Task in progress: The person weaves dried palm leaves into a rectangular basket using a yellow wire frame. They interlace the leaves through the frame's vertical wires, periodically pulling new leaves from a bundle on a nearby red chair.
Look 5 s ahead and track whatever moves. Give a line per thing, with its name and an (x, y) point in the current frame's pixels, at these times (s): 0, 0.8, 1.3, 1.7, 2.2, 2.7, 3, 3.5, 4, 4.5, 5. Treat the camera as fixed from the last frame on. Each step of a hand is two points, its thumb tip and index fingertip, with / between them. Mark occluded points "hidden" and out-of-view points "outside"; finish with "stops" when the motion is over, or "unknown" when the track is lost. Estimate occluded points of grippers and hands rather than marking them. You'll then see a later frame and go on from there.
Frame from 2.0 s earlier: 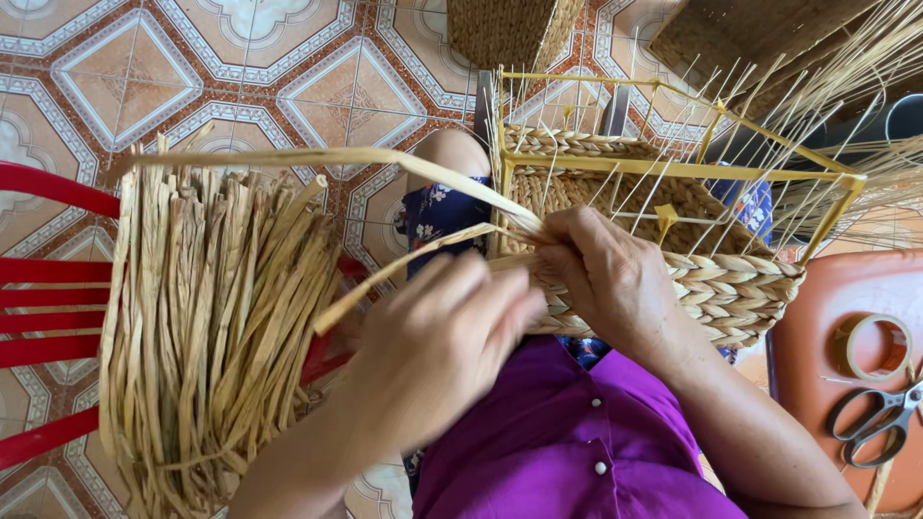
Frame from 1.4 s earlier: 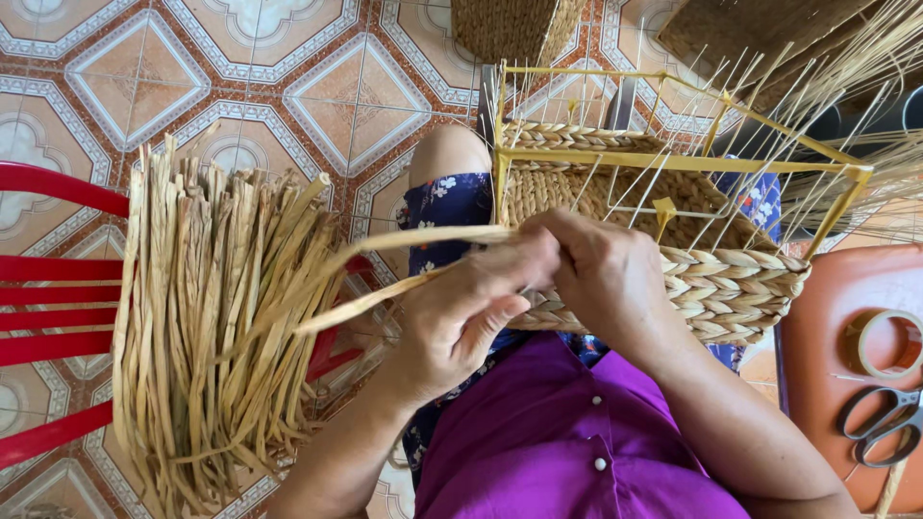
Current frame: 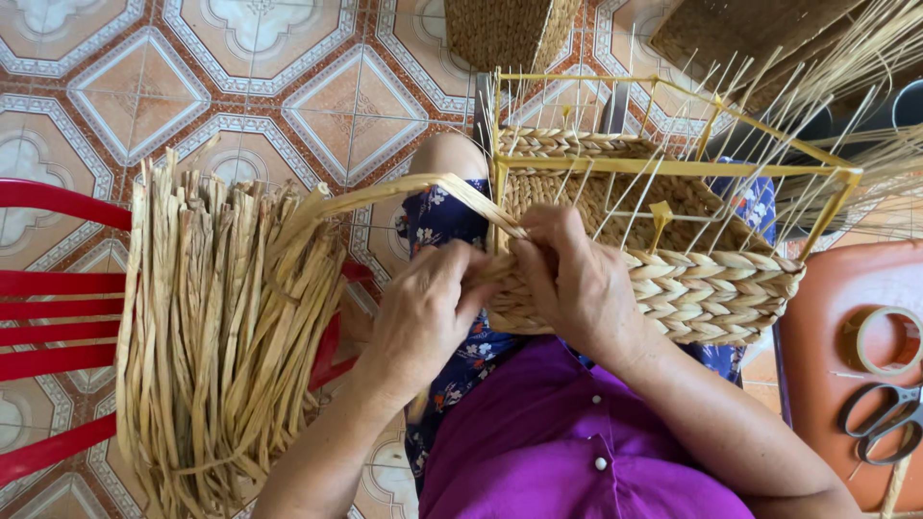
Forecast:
woven basket with yellow wire frame: (649, 223) (649, 225) (636, 223) (630, 226) (625, 226) (627, 220) (625, 220) (623, 222) (652, 220) (678, 150) (552, 171)
long dried palm leaf strand: (397, 187) (455, 336) (533, 339) (626, 261) (356, 228) (340, 219) (333, 219) (326, 243) (327, 247) (547, 143) (591, 283)
dried palm leaf strand: (421, 396) (441, 402) (443, 364) (440, 345) (434, 352) (424, 352) (424, 351) (413, 397) hidden hidden hidden
left hand: (507, 295)/(481, 261) (487, 221)/(500, 203) (447, 217)/(463, 213) (411, 193)/(424, 202) (254, 193)/(252, 179) (203, 216)/(261, 184) (404, 231)/(437, 225) (486, 294)/(459, 287) (485, 232)/(472, 229) (411, 139)/(422, 129) (395, 190)/(376, 166)
right hand: (520, 243)/(530, 221) (515, 268)/(504, 224) (766, 267)/(751, 266) (803, 273)/(787, 274) (783, 269)/(779, 265) (557, 266)/(552, 251) (507, 239)/(506, 226) (507, 240)/(503, 228) (501, 239)/(513, 225) (726, 154)/(747, 149) (729, 184)/(740, 173)

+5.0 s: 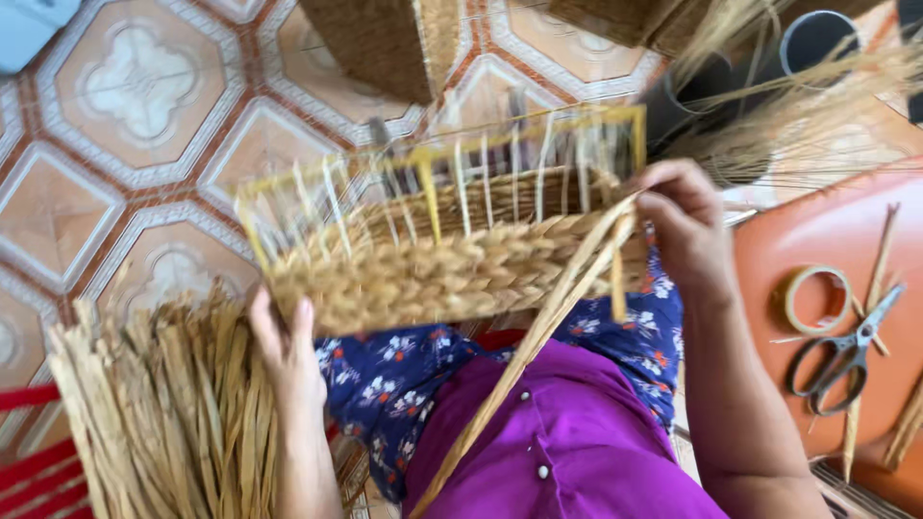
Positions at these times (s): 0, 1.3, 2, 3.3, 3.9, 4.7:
woven basket with yellow wire frame: (454, 238) (458, 215) (456, 210) (452, 209) stops
long dried palm leaf strand: (531, 343) (507, 299) (517, 317) (357, 309) (473, 214) (428, 265)
left hand: (300, 302)/(275, 278) (553, 209)/(553, 213) (580, 185)/(604, 171) (551, 190)/(539, 183) (588, 192)/(580, 199) (558, 238)/(540, 209)
right hand: (647, 200)/(653, 188) (602, 204)/(598, 180) (603, 192)/(601, 185) (574, 205)/(575, 190) (592, 193)/(592, 187) (585, 190)/(594, 178)

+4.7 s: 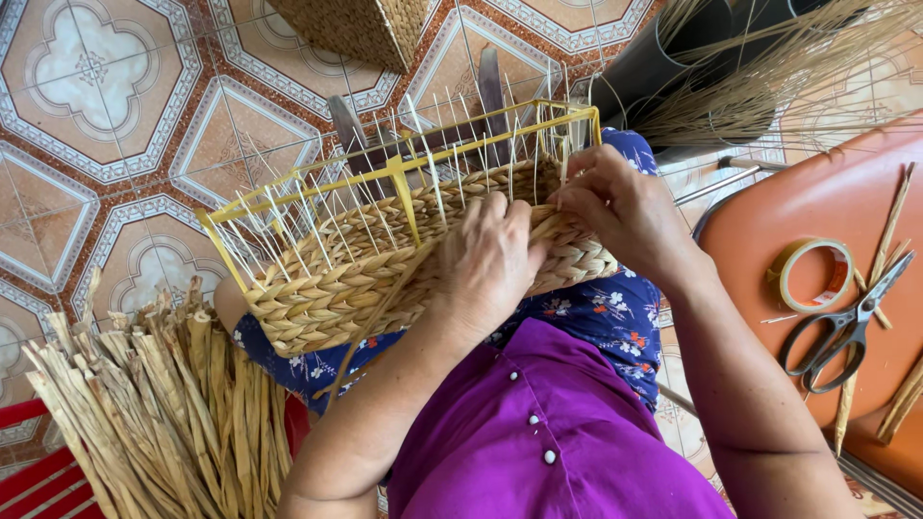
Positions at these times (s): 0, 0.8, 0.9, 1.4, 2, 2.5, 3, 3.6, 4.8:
long dried palm leaf strand: (397, 288) (400, 143) (398, 129) (401, 271) (389, 279) (370, 217) (410, 303) (458, 235) (379, 201)
left hand: (538, 245)/(515, 214) (537, 204)/(548, 197) (543, 179)/(546, 180) (510, 226)/(511, 207) (497, 238)/(507, 211) (517, 201)/(516, 198) (497, 211)/(505, 180) (466, 236)/(439, 238) (509, 199)/(508, 196)
right hand: (563, 193)/(572, 179) (562, 207)/(561, 192) (569, 199)/(566, 193) (549, 203)/(545, 197) (560, 190)/(555, 174) (530, 201)/(532, 192) (528, 189)/(526, 184) (524, 191)/(527, 183) (521, 198)/(521, 189)

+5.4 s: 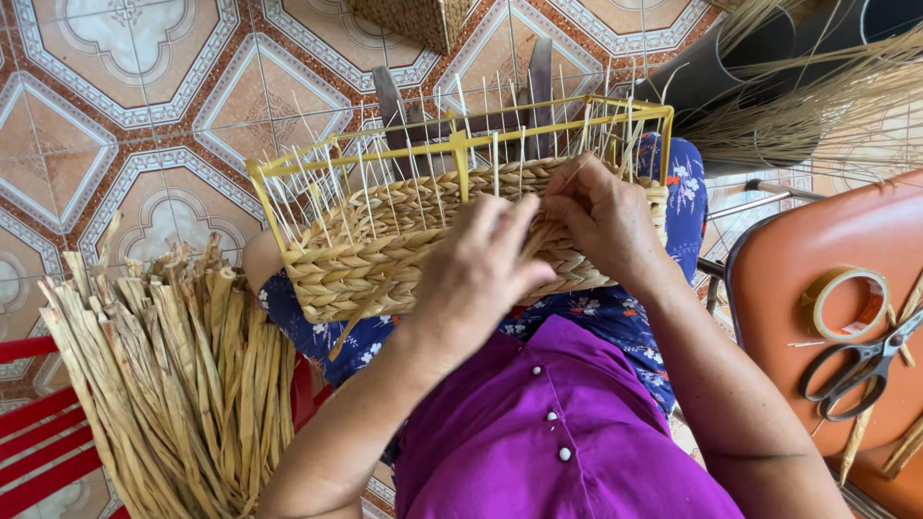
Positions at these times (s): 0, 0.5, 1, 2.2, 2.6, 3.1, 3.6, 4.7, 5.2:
long dried palm leaf strand: (378, 291) (368, 288) (277, 159) (392, 271) (521, 118) (370, 246) (365, 241) (514, 74) (542, 123)
dried palm leaf strand: hidden hidden hidden (438, 266) (441, 299) (445, 337) hidden hidden (458, 269)
left hand: (521, 251)/(510, 213) (503, 225)/(492, 202) (530, 177)/(523, 174) (443, 198)/(465, 225) (505, 194)/(510, 192) (430, 238)/(423, 240) (463, 249)/(469, 199) (466, 186)/(462, 183) (446, 223)/(433, 212)
right hand: (549, 198)/(557, 188) (522, 231)/(514, 199) (546, 202)/(546, 190) (507, 224)/(506, 201) (523, 203)/(522, 190) (512, 211)/(509, 195) (515, 192)/(514, 180) (481, 208)/(484, 204) (504, 208)/(499, 196)

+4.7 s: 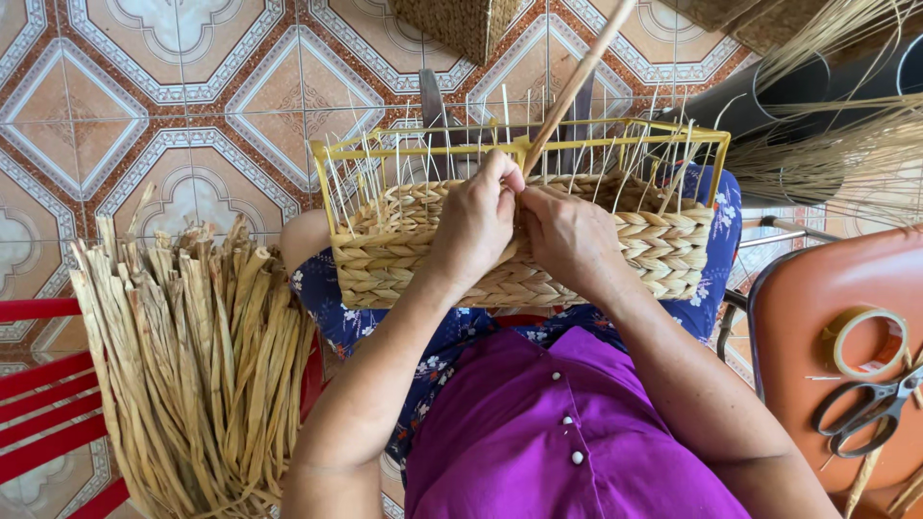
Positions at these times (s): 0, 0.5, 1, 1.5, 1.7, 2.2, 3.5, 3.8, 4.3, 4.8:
woven basket with yellow wire frame: (519, 213) (521, 212) (519, 212) (524, 213) (523, 212) (532, 212) (553, 204) (548, 201) (556, 199) (561, 206)
long dried palm leaf strand: (574, 84) (594, 133) (535, 169) (521, 192) (471, 208) (346, 250) (327, 315) (356, 325) (523, 200) (406, 244)
dried palm leaf strand: hidden (494, 266) (492, 263) (490, 273) (478, 283) (466, 292) (512, 232) (435, 198) (467, 247) (495, 290)
left hand: (510, 187)/(508, 182) (487, 220)/(476, 208) (467, 226)/(473, 219) (457, 244)/(468, 236) (419, 231)/(436, 231) (344, 265)/(332, 246) (499, 249)/(494, 230) (513, 247)/(496, 232) (535, 229)/(533, 219) (483, 246)/(467, 238)
right hand: (523, 209)/(525, 206) (546, 212)/(544, 200) (743, 213)/(734, 194) (736, 211)/(713, 191) (737, 212)/(713, 193) (725, 211)/(714, 193) (534, 234)/(527, 208) (532, 222)/(532, 204) (544, 206)/(544, 193) (534, 213)/(543, 207)

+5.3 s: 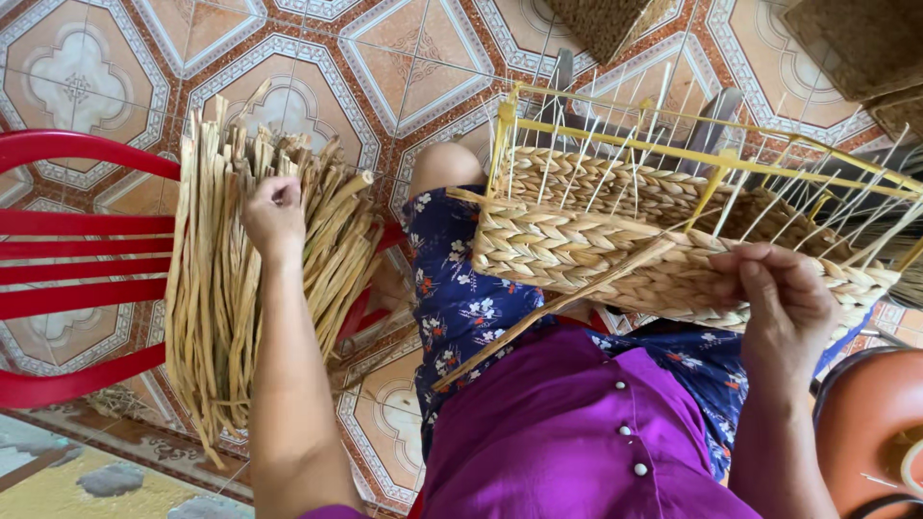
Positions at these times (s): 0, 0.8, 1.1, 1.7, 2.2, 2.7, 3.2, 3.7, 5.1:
woven basket with yellow wire frame: (685, 216) (691, 223) (703, 223) (705, 213) (708, 216) (708, 217) (705, 213) (711, 215) (698, 219)
long dried palm leaf strand: (555, 213) (554, 210) (562, 210) (553, 193) (543, 181) (542, 193) (526, 182) hidden hidden
dried palm leaf strand: (548, 307) (551, 308) (561, 307) (565, 310) (537, 351) hidden hidden hidden hidden
pale dried palm leaf strand: (267, 180) hidden hidden (477, 255) (484, 221) (491, 186) (498, 151) (490, 197) (505, 191)
right hand: (753, 258)/(746, 250) (730, 259)/(721, 245) (696, 245)/(703, 218) (683, 252)/(696, 245) (678, 253)/(689, 246) (697, 206)/(701, 200) (660, 209)/(664, 200) (659, 213)/(651, 201) (645, 205)/(652, 195)

